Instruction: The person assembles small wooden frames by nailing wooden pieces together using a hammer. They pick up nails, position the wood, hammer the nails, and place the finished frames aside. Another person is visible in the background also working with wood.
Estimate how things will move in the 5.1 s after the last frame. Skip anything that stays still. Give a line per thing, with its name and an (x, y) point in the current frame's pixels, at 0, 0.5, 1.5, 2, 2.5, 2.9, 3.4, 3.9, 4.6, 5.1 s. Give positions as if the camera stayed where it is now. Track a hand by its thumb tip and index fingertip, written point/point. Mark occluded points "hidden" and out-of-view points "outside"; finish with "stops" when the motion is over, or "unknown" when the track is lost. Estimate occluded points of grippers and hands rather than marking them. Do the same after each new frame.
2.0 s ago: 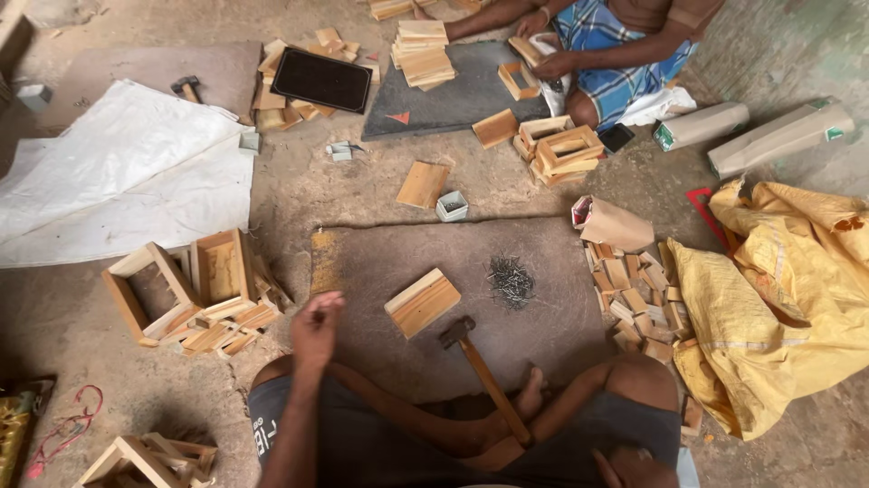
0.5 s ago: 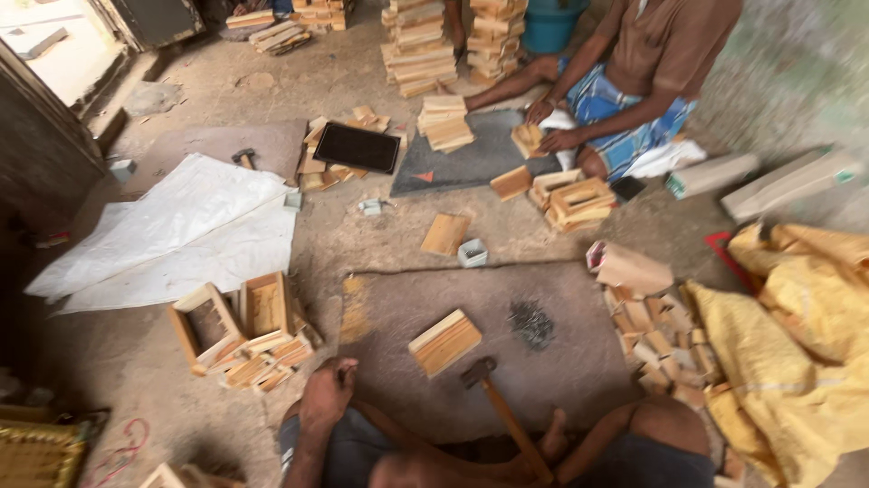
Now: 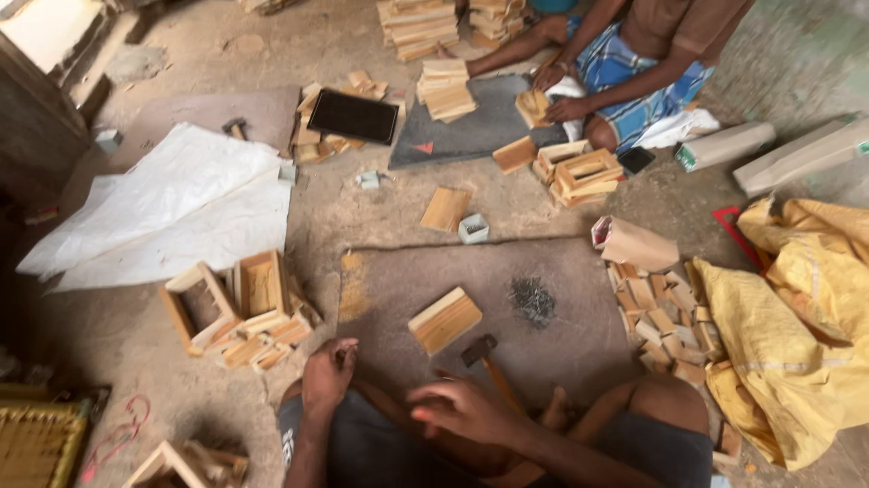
hammer with wooden handle: (497, 380) (489, 379) (502, 393) (498, 396) (496, 394) (496, 394) (496, 394) (496, 394) (492, 391) (491, 399)
left hand: (352, 347)/(352, 340) (397, 333)/(397, 327) (399, 334)/(397, 328) (400, 339)/(401, 333) (395, 326)/(395, 321) (398, 328)/(398, 324) (396, 331)/(395, 326) (395, 338)/(395, 331) stops
right hand: (424, 419)/(416, 409) (485, 405)/(487, 398) (606, 162)/(599, 196) (495, 386)/(503, 385) (445, 354)/(412, 326) (441, 357)/(410, 326) (471, 327)/(469, 320) (533, 356)/(518, 366) (488, 392)/(495, 384) (483, 397)/(495, 389)

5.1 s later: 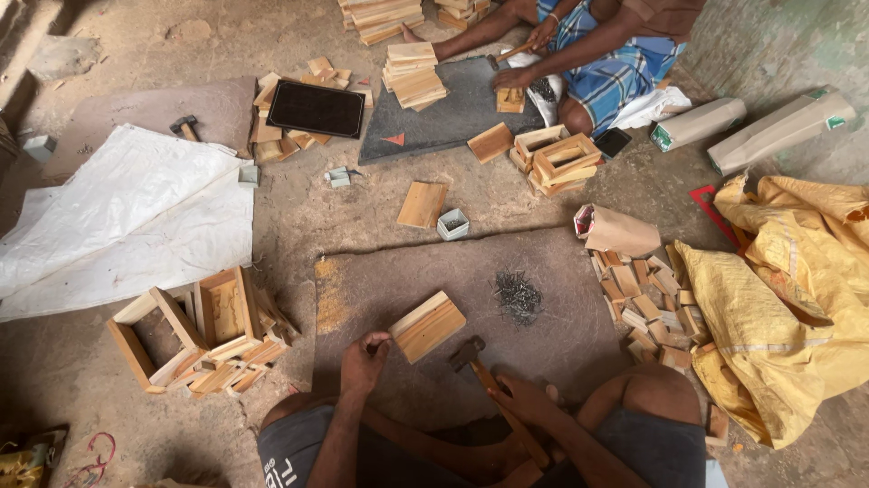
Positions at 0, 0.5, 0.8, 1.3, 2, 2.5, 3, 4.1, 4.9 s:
hammer with wooden handle: (497, 396) (479, 382) (479, 381) (456, 349) (458, 358) (500, 417) (520, 431) (509, 419) (505, 386)
wooden box with striped base: (428, 327) (428, 327) (419, 319) (421, 319) (428, 317) (424, 331) (427, 344) (423, 337) (413, 328)
left hand: (387, 343)/(387, 336) (397, 336)/(396, 334) (416, 338)/(415, 334) (416, 340)/(416, 336) (416, 358)/(391, 300) (450, 337)/(445, 303) (398, 359)/(390, 357) (497, 313)/(495, 313) (437, 308)/(436, 307)
right hand: (488, 390)/(499, 380) (490, 390)/(484, 390) (482, 402)/(487, 412) (470, 382)/(476, 368) (477, 384)/(482, 371) (487, 419)/(501, 398) (455, 342)/(466, 346) (492, 386)/(498, 384) (499, 393)/(504, 402)

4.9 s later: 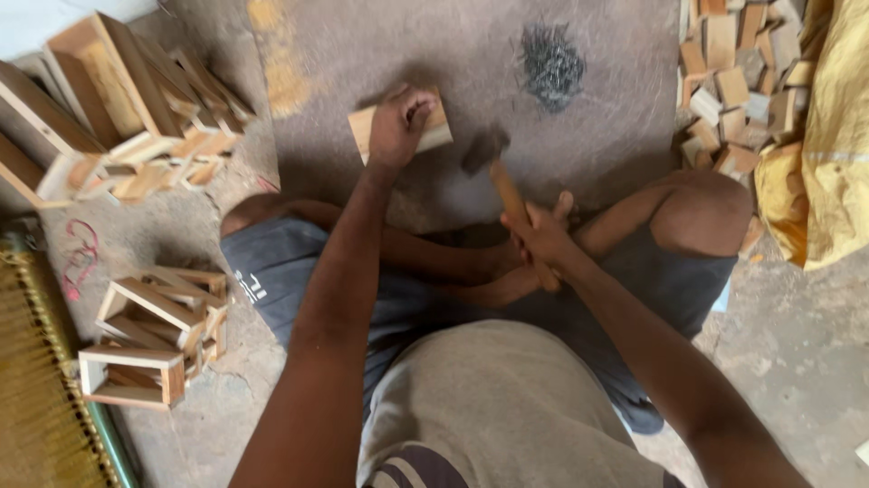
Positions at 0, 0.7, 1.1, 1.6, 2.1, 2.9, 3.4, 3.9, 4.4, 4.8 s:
hammer with wooden handle: (512, 201) (483, 128) (489, 132) (521, 201) (512, 191) (512, 183) (480, 165) (755, 271) (592, 162) (517, 105)
wooden box with striped base: (401, 125) (401, 122) (410, 126) (408, 118) (396, 116) (406, 111) (410, 106) (413, 106) (420, 115) (428, 117)
left hand: (431, 100)/(431, 97) (438, 102)/(437, 96) (414, 101)/(416, 87) (493, 106)/(483, 102) (468, 87)/(464, 82) (397, 139)/(397, 134) (412, 139)/(413, 133) (410, 156)/(366, 92) (415, 137)/(406, 112) (413, 112)/(387, 93)
right hand: (502, 211)/(507, 218) (493, 157)/(505, 141) (498, 163)/(507, 151) (516, 222)/(524, 226) (510, 217)/(519, 216) (508, 210)/(522, 210) (481, 199)/(490, 173) (535, 218)/(538, 194) (544, 205)/(554, 182) (510, 172)/(525, 153)

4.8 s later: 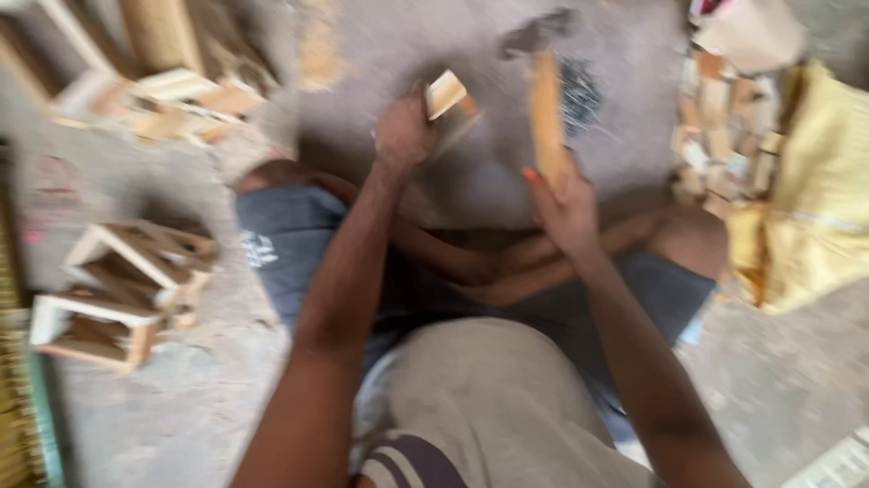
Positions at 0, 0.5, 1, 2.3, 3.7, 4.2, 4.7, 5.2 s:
hammer with wooden handle: (547, 108) (442, 87) (527, 87) (549, 97) (529, 182) (525, 186) (529, 219) (518, 270)
wooden box with striped base: (445, 111) (435, 93) (434, 105) (441, 97) outside (75, 10) (109, 38) (109, 38)
open wooden frame: (92, 332) (92, 332) (92, 332) (92, 332) (92, 332) (92, 332) (36, 347) (302, 204)
left hand: (435, 102)/(412, 78) (425, 94)/(410, 79) (425, 98)/(403, 80) (434, 95)/(417, 84) outside outside (42, 309)/(0, 333) (258, 246)/(269, 238)
right hand: (530, 169)/(544, 155) (474, 146)/(482, 100) (527, 138)/(544, 84) (533, 171)/(558, 128) (533, 211)/(540, 186) (523, 225)/(543, 189) (519, 211)/(531, 184) (481, 220)/(465, 201)

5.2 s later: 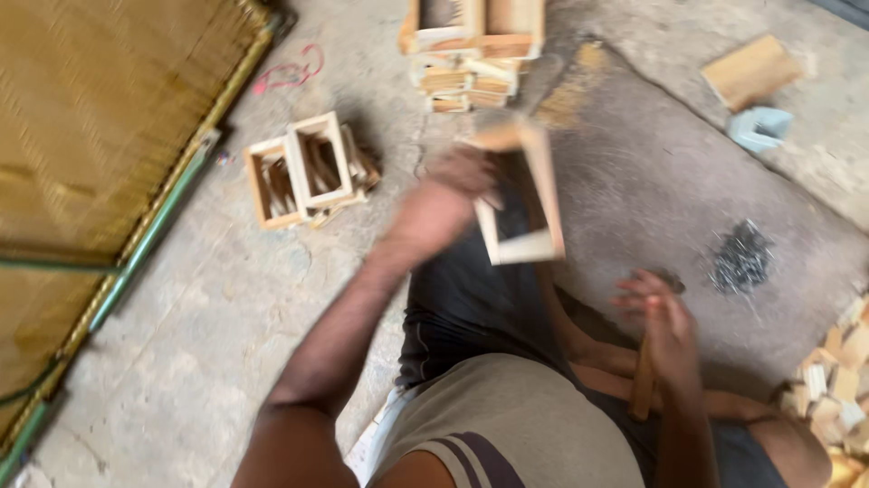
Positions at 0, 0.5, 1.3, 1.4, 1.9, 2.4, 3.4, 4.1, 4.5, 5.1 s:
hammer with wooden handle: (648, 352) (648, 352) (699, 304) (723, 323) (709, 299) (723, 224) (645, 337) (640, 341) (643, 324) (643, 324)
open wooden frame: (513, 190) (620, 261) (590, 210) (590, 213) (601, 203) (603, 202) (592, 218) (592, 218) (562, 209) (589, 227)
thin wooden panel: (750, 72) (750, 72) (750, 72) (750, 72) (750, 72) (750, 72) (750, 72) (658, 113) (645, 206) (612, 214)
left hand: (471, 196)/(485, 196) (626, 230)/(640, 240) (612, 215)/(619, 200) (611, 214)/(618, 201) (629, 241)/(629, 222) (623, 236)/(618, 211) (723, 104)/(721, 75) (616, 127)/(640, 157) (587, 228)/(621, 192) (570, 218)/(604, 193)
right hand: (645, 291)/(632, 271) (620, 309)/(628, 286) (668, 326)/(685, 319) (679, 328)/(698, 318) (671, 319)/(682, 316) (684, 249)/(696, 247) (660, 305)/(663, 303) (667, 296)/(677, 289) (613, 252)/(620, 242) (616, 251)/(633, 199)

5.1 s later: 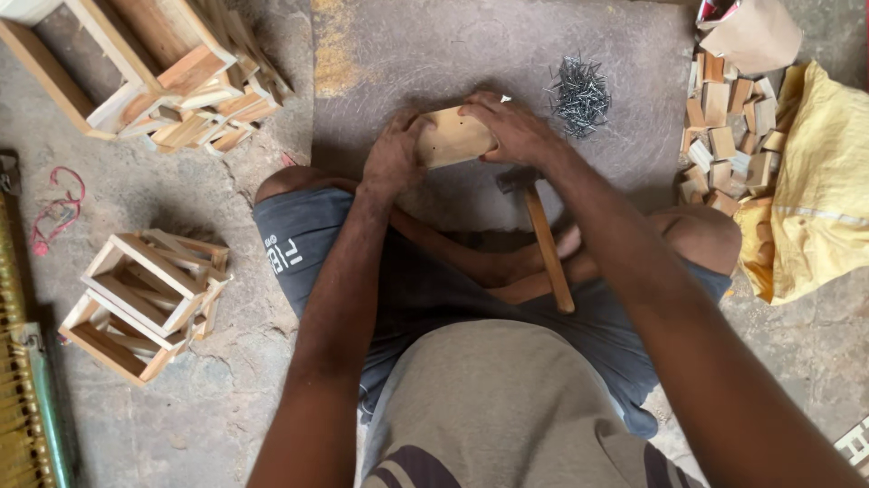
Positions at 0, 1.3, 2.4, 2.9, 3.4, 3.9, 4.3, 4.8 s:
hammer with wooden handle: (540, 233) (540, 233) (540, 233) (549, 170) (657, 193) (554, 226) (541, 225) (531, 214)
open wooden frame: (455, 146) (408, 144) hidden hidden hidden hidden hidden hidden
thin wooden panel: (455, 134) (450, 127) (438, 125) (444, 123) (448, 117) (453, 127) (450, 121) (456, 115)
left hand: (421, 168)/(431, 125) (450, 150)/(440, 107) (477, 109)/(479, 106) (483, 107)/(485, 103) (471, 105)/(475, 96) (516, 136)/(517, 117) (549, 133)/(544, 131) (453, 139)/(453, 136)
right hand: (480, 167)/(460, 111) (485, 154)/(482, 136) (480, 160)/(484, 136) (536, 202)/(549, 180) (557, 170)/(562, 155) (547, 242)/(549, 246) (532, 237)/(534, 242) (523, 235)/(529, 237)

